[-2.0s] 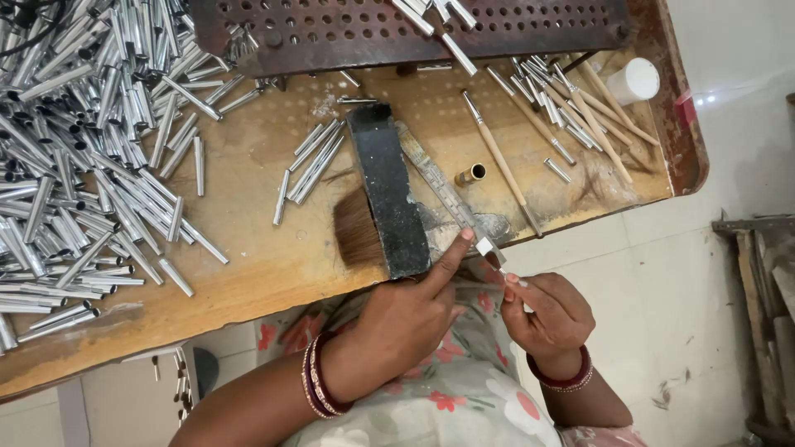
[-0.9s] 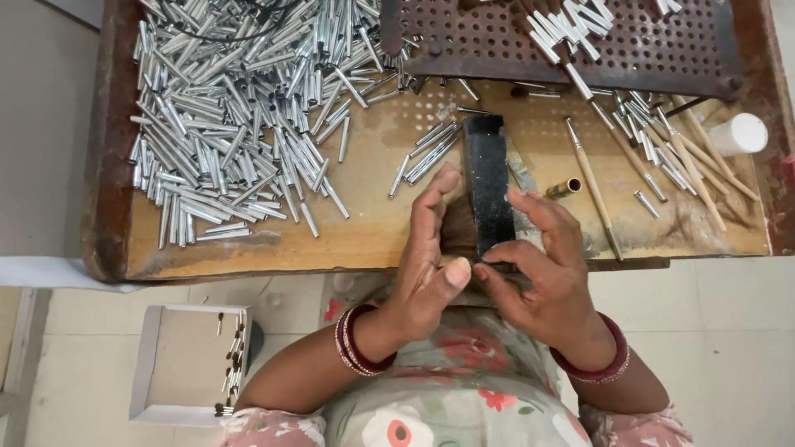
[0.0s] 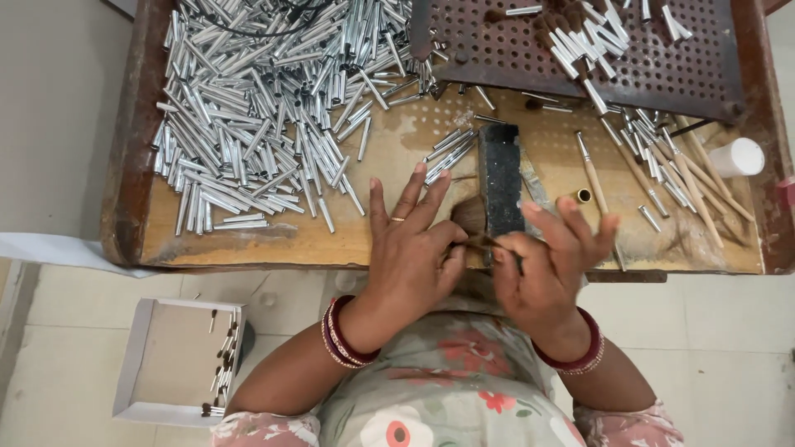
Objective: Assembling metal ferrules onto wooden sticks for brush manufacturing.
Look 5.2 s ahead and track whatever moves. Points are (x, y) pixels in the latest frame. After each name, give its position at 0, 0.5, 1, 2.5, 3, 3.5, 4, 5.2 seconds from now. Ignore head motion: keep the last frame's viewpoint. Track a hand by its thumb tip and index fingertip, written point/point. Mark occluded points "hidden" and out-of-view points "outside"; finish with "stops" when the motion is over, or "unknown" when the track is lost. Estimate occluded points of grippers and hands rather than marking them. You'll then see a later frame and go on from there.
small brass cup: (580, 197) (580, 197) (580, 197) (597, 203) (588, 197) (589, 195) (591, 185) (591, 185)
tuft of brown bristles: (481, 243) (522, 274) (594, 198) (592, 204) (586, 196) (588, 194) (599, 241) (543, 264)
left hand: (458, 252)/(456, 242) (527, 284)/(516, 289) (577, 271)/(590, 197) (456, 198)/(444, 184) (451, 198)/(442, 186) (477, 209)/(465, 199) (569, 243)/(566, 213) (550, 271)/(546, 277)
right hand: (497, 243)/(501, 241) (513, 297)/(530, 271) (612, 199)/(609, 195) (564, 202)/(581, 194) (557, 203)/(575, 199) (584, 188)/(594, 186) (635, 246)/(623, 236) (527, 291)/(543, 260)

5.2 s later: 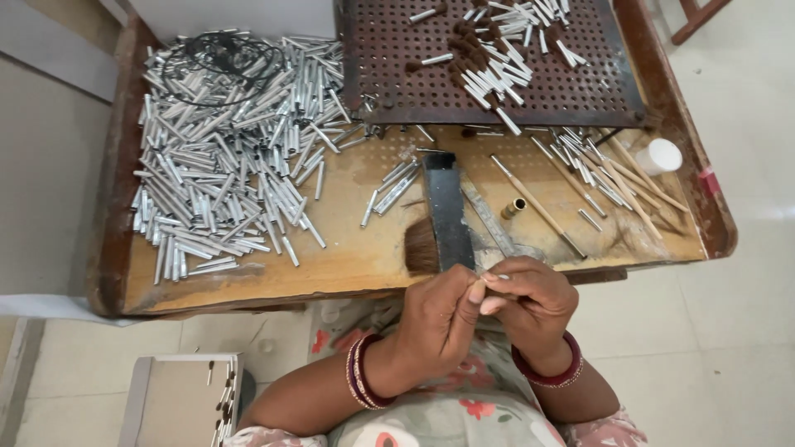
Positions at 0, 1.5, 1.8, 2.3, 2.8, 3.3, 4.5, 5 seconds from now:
metal-tipped wooden stick: (538, 207) (538, 207) (538, 207) (538, 207) (538, 207) (538, 207) (469, 281) (530, 209)
tuft of brown bristles: (482, 282) (504, 295) hidden hidden hidden hidden hidden hidden
silver metal ferrule: hidden (490, 292) (489, 296) (481, 293) (481, 302) (436, 274) (405, 240) (438, 269)
left hand: (480, 286)/(482, 293) (453, 292)/(473, 279) (463, 295)/(473, 282) (466, 296)/(464, 283) (461, 310)/(468, 294) (414, 281)/(423, 274) (402, 245)/(403, 239) (431, 275)/(436, 265)
right hand: (477, 309)/(486, 279) (519, 294)/(514, 285) (498, 308)/(505, 292) (496, 311)/(507, 273) (482, 302)/(493, 286) (540, 286)/(539, 273) (506, 284)/(511, 280) (545, 228)/(558, 217)

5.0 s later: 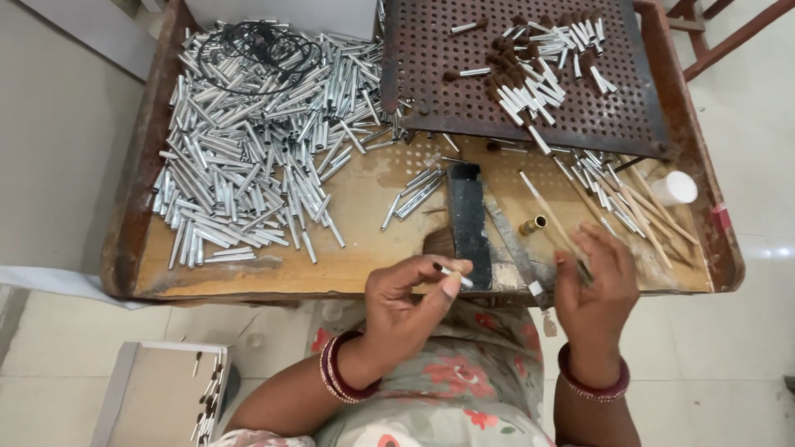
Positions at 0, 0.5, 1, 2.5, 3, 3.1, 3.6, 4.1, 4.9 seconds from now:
metal-tipped wooden stick: (555, 226) (583, 196) stops
silver metal ferrule: (457, 277) (498, 323) (489, 334) (548, 334) hidden hidden hidden hidden hidden
tuft of brown bristles: hidden hidden hidden hidden hidden hidden hidden (439, 283) (489, 308)
left hand: (450, 283)/(455, 273) (485, 314)/(488, 309) (470, 305)/(470, 315) (504, 360)/(487, 339) (454, 264)/(448, 221) (443, 281)/(446, 237) (430, 274)/(403, 217) (434, 293)/(432, 276) (488, 314)/(485, 319)
right hand: (563, 247)/(577, 236) (500, 336)/(509, 320) (493, 344)/(503, 333) (560, 340)/(557, 330) (589, 169)/(602, 146) (533, 230)/(541, 214) (445, 285)/(445, 270) (446, 279)/(456, 279) (483, 325)/(493, 308)

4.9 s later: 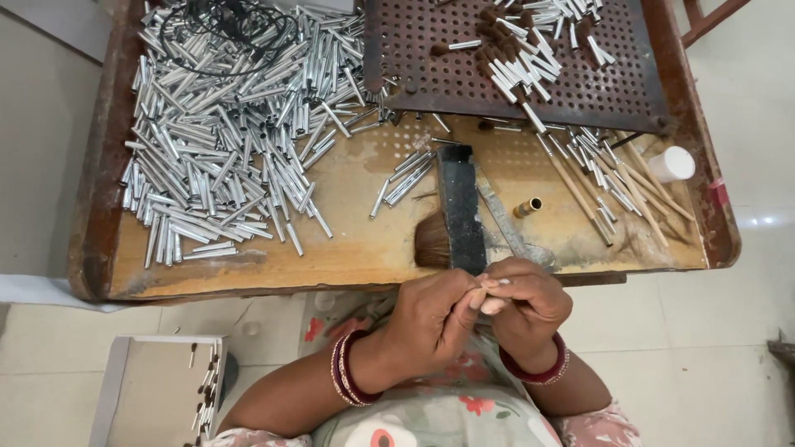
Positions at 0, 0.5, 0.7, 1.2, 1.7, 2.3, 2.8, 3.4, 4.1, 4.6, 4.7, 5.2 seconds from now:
small brass cup: (528, 207) (536, 202) (539, 200) (534, 196) (530, 193) (544, 190) (540, 191) (528, 194) stops
tuft of brown bristles: (482, 286) (542, 197) (540, 200) (536, 196) (531, 191) (545, 190) (541, 190) (546, 221) (512, 270) (474, 273) (475, 275) (526, 260)
left hand: (481, 292)/(478, 297) (532, 254)/(542, 185) (528, 224)/(551, 151) (521, 210)/(548, 142) (435, 217)/(422, 226) (418, 203)/(408, 195) (419, 208)/(407, 199) (492, 243)/(486, 208) (493, 263)/(487, 269) (475, 278)/(472, 286) (471, 278)/(468, 290) (315, 123)/(319, 115)
right hand: (476, 303)/(486, 285) (554, 192)/(557, 194) (549, 195)/(555, 197) (518, 239)/(551, 180) (516, 196)/(536, 186) (519, 199)/(535, 189) (521, 198)/(539, 185) (567, 219)/(558, 213) (546, 286)/(550, 276) (474, 293)/(484, 266) (471, 278)/(479, 272) (543, 255)/(542, 252)

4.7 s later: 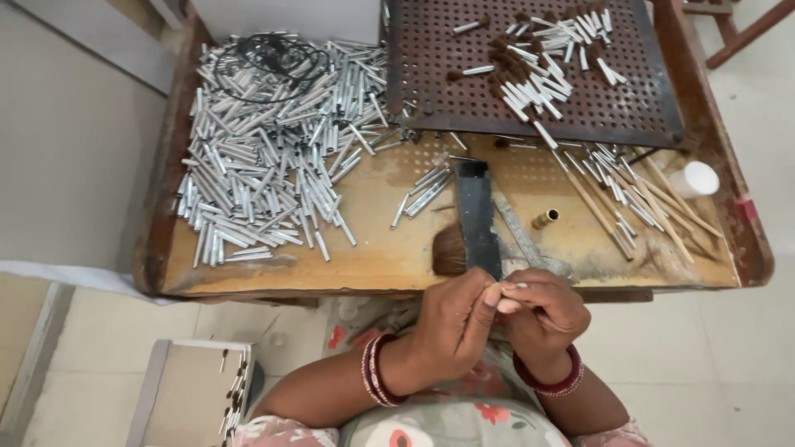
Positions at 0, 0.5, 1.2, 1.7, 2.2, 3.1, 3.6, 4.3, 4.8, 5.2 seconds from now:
metal-tipped wooden stick: (594, 207) (594, 207) (594, 207) (594, 207) (594, 207) (594, 207) (605, 203) (510, 283) (593, 206) (593, 206)
tuft of brown bristles: (501, 289) (550, 279) (550, 289) (534, 302) hidden hidden hidden hidden hidden hidden
silver metal ferrule: hidden hidden (527, 312) (522, 294) (519, 302) (517, 301) (462, 259) (449, 247) (486, 283) (512, 309)
left hand: (496, 288)/(493, 301) (360, 148)/(364, 141) (520, 314)/(528, 307) (497, 293)/(509, 278) (495, 300)/(505, 284) (497, 305)/(500, 294) (465, 264)/(462, 256) (450, 252)/(450, 247) (496, 289)/(489, 279) (497, 298)/(501, 291)
right hand: (497, 294)/(505, 288) (566, 274)/(566, 272) (565, 291)/(559, 286) (554, 303)/(546, 294) (531, 309)/(544, 296) (535, 346)/(531, 286) (604, 213)/(616, 213) (531, 296)/(538, 293) (540, 281)/(550, 257) (507, 318)/(517, 301)

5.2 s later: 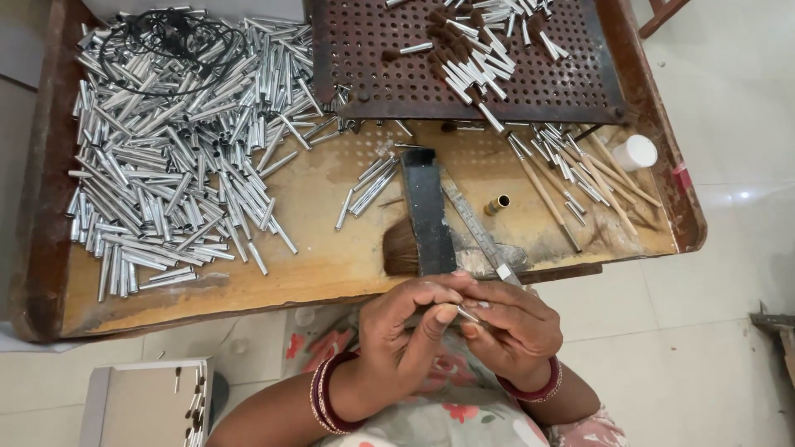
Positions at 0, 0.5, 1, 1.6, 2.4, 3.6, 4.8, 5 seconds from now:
silver metal ferrule: (467, 314) (463, 326) (462, 309) (526, 320) (525, 61) hidden hidden hidden
tuft of brown bristles: hidden hidden hidden hidden hidden (402, 270) (522, 204) (512, 208)
left hand: (449, 309)/(453, 298) (438, 300)/(442, 307) (467, 321)/(458, 317) (487, 350)/(472, 333) (393, 249)/(386, 219) (401, 283)/(397, 264) (482, 236)/(462, 174) (502, 234)/(511, 154)
right hand: (463, 321)/(471, 301) (462, 333)/(472, 318) (464, 357)/(476, 349) (536, 323)/(531, 315) (544, 124)/(554, 98) (414, 266)/(419, 262) (538, 204)/(536, 205) (522, 200)/(519, 202)

